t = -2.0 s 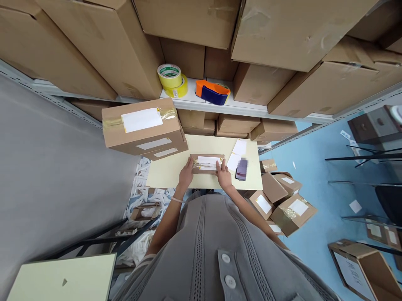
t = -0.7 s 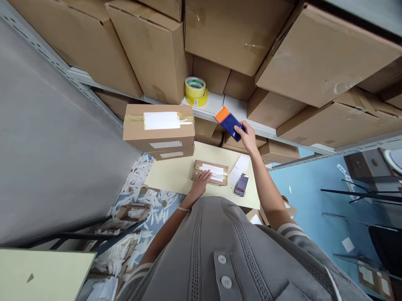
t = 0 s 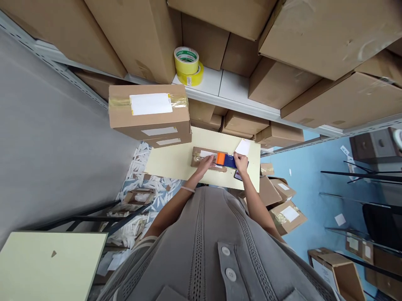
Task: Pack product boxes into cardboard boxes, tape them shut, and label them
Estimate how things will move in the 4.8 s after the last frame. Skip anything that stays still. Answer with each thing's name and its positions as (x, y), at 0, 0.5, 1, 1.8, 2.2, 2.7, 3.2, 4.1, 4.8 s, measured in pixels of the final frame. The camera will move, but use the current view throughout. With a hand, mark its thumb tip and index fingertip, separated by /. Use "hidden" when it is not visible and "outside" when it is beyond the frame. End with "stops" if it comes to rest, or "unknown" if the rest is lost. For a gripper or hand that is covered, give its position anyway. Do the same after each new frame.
orange and blue tape dispenser: (227, 161) (225, 159) (215, 158) (216, 158) (214, 159) (221, 158) (243, 166) (236, 170) (256, 125)
left hand: (213, 156)/(216, 158) (210, 154)/(211, 156) (186, 150)/(184, 155) (191, 155)/(191, 158) (201, 167)/(198, 147) (197, 168)/(204, 148) stops
right hand: (236, 152)/(239, 161) (232, 152)/(232, 162) (221, 150)/(222, 159) (221, 150)/(222, 160) (220, 151)/(221, 161) (227, 149)/(229, 159) (249, 158)/(252, 165) (242, 162)/(244, 165) (260, 129)/(260, 133)

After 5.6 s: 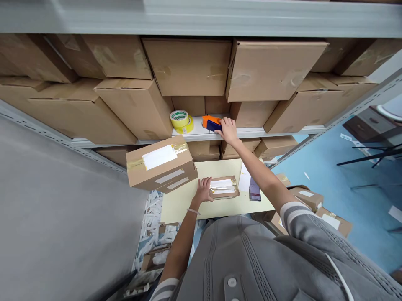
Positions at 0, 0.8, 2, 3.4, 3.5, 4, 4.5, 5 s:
left hand: (212, 201)/(212, 179) (214, 189)/(210, 184) (198, 187)/(202, 193) (197, 182)/(201, 183) (198, 183)/(201, 183) (208, 187)/(204, 184) (209, 187)/(206, 184) (204, 189)/(202, 188)
right hand: (215, 128)/(219, 123) (241, 180)/(234, 183) (240, 181)/(236, 188) (240, 176)/(237, 184) (238, 177)/(237, 184) (235, 183)/(234, 181) (234, 184)/(234, 182) (236, 182)/(238, 183)

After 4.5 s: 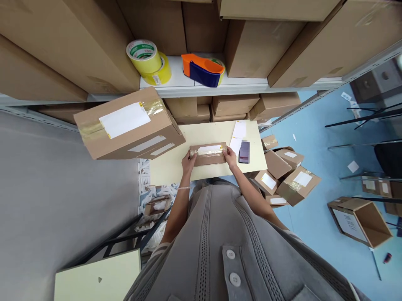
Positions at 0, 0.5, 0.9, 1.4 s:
left hand: (196, 153)/(193, 150) (190, 155)/(189, 154) (195, 166)/(190, 163) (186, 155)/(196, 160)
right hand: (223, 149)/(223, 147) (225, 148)/(227, 148) (223, 162)/(225, 156) (226, 148)/(224, 152)

